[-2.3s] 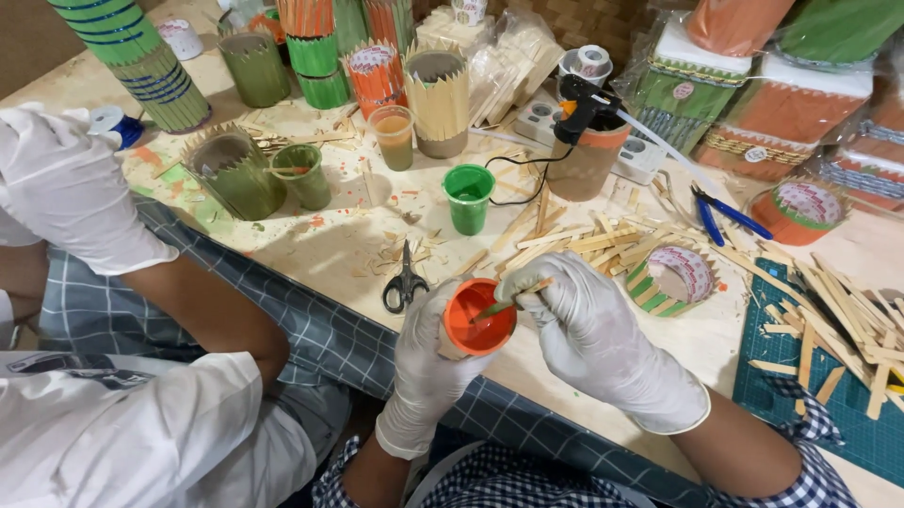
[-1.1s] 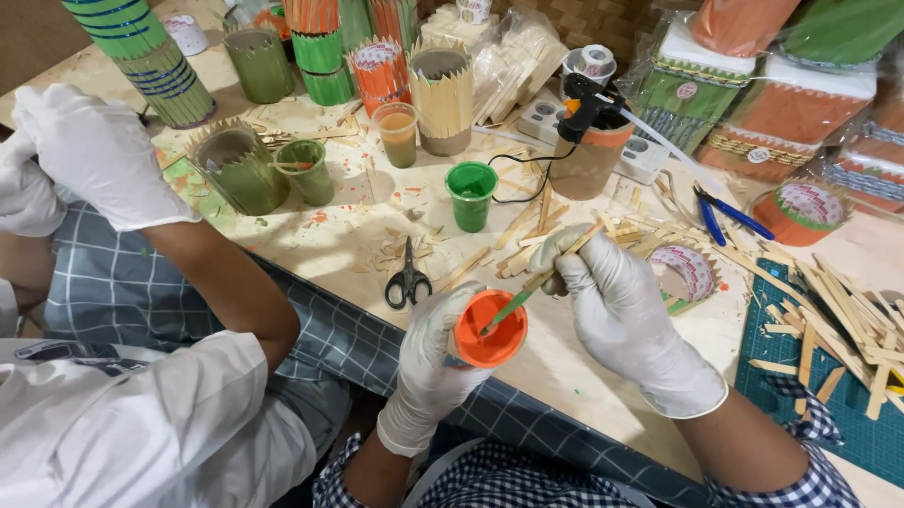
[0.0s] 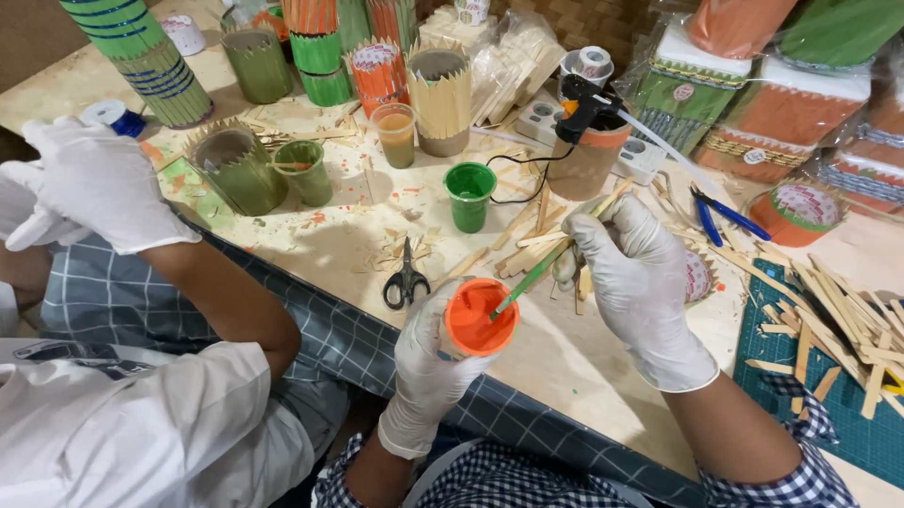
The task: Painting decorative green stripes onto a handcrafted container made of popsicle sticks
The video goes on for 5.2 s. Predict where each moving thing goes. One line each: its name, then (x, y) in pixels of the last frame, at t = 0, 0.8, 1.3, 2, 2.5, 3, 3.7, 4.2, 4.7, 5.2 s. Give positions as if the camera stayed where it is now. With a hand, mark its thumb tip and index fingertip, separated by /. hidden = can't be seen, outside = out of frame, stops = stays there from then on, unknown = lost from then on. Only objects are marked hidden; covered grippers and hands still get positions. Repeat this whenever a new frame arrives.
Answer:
cup of orange paint: (479, 320) (486, 315) (478, 304) (393, 174) (420, 153) (419, 157) stops
green-handled paintbrush: (555, 254) (555, 282) (597, 229) (679, 161) (723, 163) (724, 154) outside (894, 234) outside outside
green-striped popsicle stick container: (696, 277) (696, 277) (696, 277) (696, 277) (696, 277) (696, 277) (696, 277) (696, 277) (841, 247) (822, 255)
left hand: (506, 326)/(470, 289) (507, 320)/(469, 280) (498, 316)/(463, 274) (424, 178)/(377, 156) (449, 155)/(410, 139) (445, 160)/(410, 141) (577, 294)/(595, 280) (687, 320)/(706, 270) (677, 313)/(684, 288) (668, 308)/(678, 304)
right hand: (571, 224)/(571, 231) (547, 266)/(553, 282) (649, 180)/(625, 204) (765, 151)/(729, 143) (843, 153)/(794, 144) (842, 145)/(796, 137) outside outside outside outside

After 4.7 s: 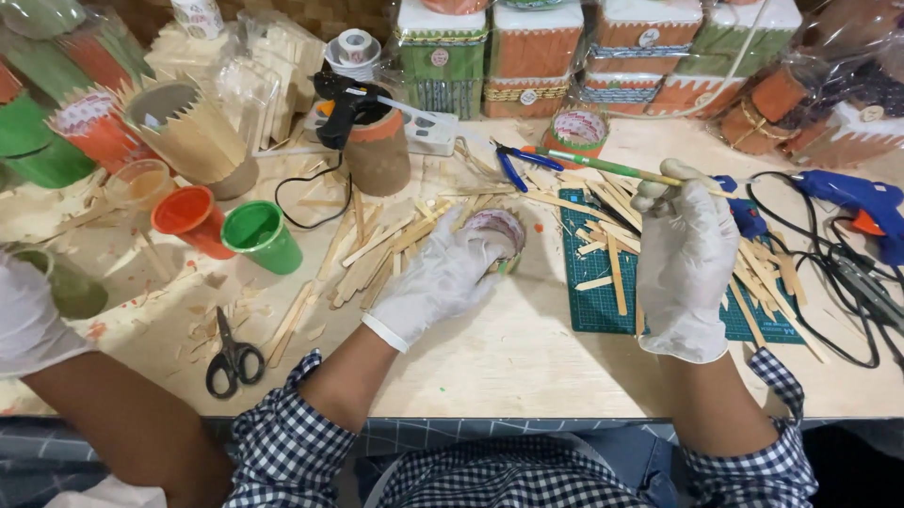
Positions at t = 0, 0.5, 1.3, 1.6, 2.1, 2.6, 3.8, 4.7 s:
green-handled paintbrush: (624, 171) (630, 175) (645, 179) (606, 210) (575, 245) (569, 244) (564, 246) (568, 252)
green-striped popsicle stick container: (494, 241) (481, 256) (471, 189) (464, 155) (434, 157) (422, 155) (426, 154) (433, 159)
left hand: (497, 280)/(497, 253) (489, 279)/(496, 271) (466, 244)/(462, 223) (470, 249)/(459, 236) (470, 252)/(456, 241) (470, 252)/(456, 239) (473, 254)/(462, 242) (475, 255)/(456, 247)
right hand: (685, 182)/(669, 166) (692, 190)/(675, 176) (694, 205)/(683, 178) (665, 222)/(655, 210) (639, 260)/(627, 249) (627, 255)/(614, 244) (623, 261)/(612, 250) (632, 262)/(619, 255)

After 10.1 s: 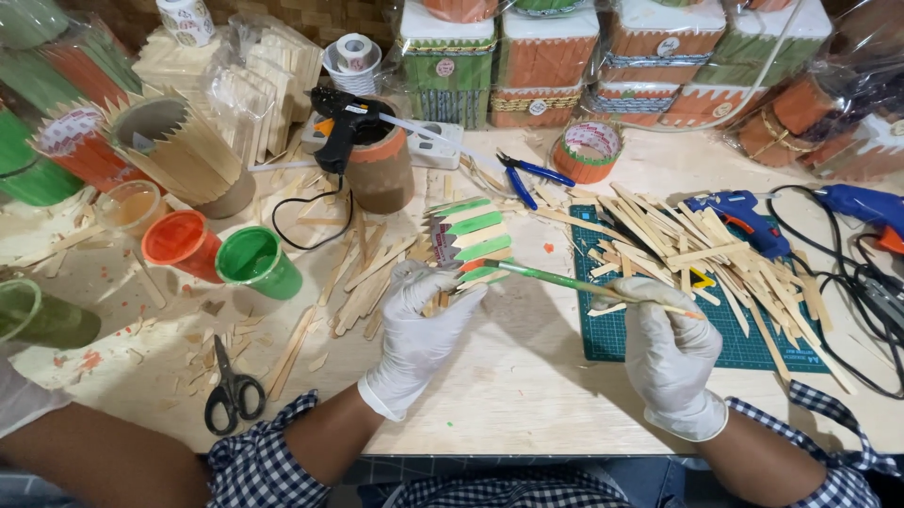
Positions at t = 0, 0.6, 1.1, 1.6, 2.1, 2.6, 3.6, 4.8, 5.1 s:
green-handled paintbrush: (582, 286) (582, 289) (586, 288) (599, 284) (587, 287) (593, 286) (603, 284) (616, 282) (622, 279)
right hand: (648, 303)/(630, 296) (648, 307)/(632, 298) (652, 305)/(636, 296) (665, 299)/(645, 293) (651, 304)/(632, 295) (661, 302)/(639, 294) (664, 298)/(646, 293) (679, 295)/(661, 292) (685, 297)/(670, 282)

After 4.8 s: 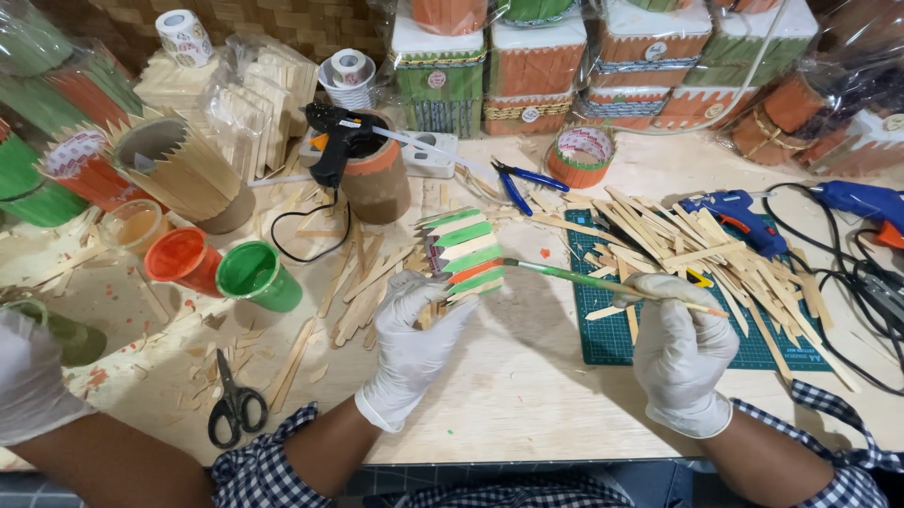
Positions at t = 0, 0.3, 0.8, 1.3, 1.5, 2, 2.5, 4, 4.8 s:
green-handled paintbrush: (607, 285) (613, 282) (608, 283) (611, 282) (614, 279) (616, 281) (587, 293) (587, 291) (598, 286)
left hand: (481, 303)/(454, 296) (472, 302)/(455, 285) (474, 302)/(457, 284) (474, 302)/(457, 285) (472, 303)/(453, 281) (472, 301)/(453, 283) (478, 300)/(465, 281) (479, 302)/(454, 294) (479, 302)/(455, 294)
right hand: (670, 297)/(653, 293) (676, 298)/(661, 283) (666, 300)/(651, 286) (674, 303)/(656, 287) (678, 296)/(656, 282) (679, 300)/(660, 286) (645, 312)/(633, 304) (649, 302)/(632, 298) (656, 295)/(637, 293)

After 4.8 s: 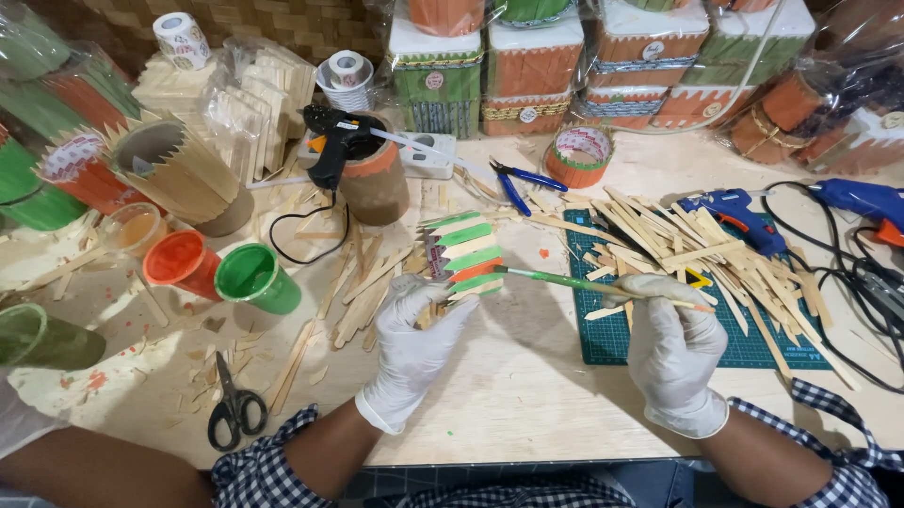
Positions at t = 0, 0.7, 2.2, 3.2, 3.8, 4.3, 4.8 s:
green-handled paintbrush: (596, 286) (617, 280) (601, 279) (605, 288) (522, 257) (143, 232) (124, 228)
green-striped popsicle stick container: (463, 255) (462, 255) (484, 251) (486, 265) (240, 376) (162, 461) (159, 473)
left hand: (477, 303)/(454, 295) (476, 304)/(453, 296) (480, 295)/(464, 291) (489, 305)/(473, 300) (269, 421)/(245, 426) (190, 502)/(172, 506) outside
right hand: (654, 295)/(635, 293) (681, 290)/(661, 286) (683, 263)/(666, 269) (684, 291)/(664, 285) (611, 286)/(587, 243) (165, 213)/(157, 236) (121, 188)/(107, 208)

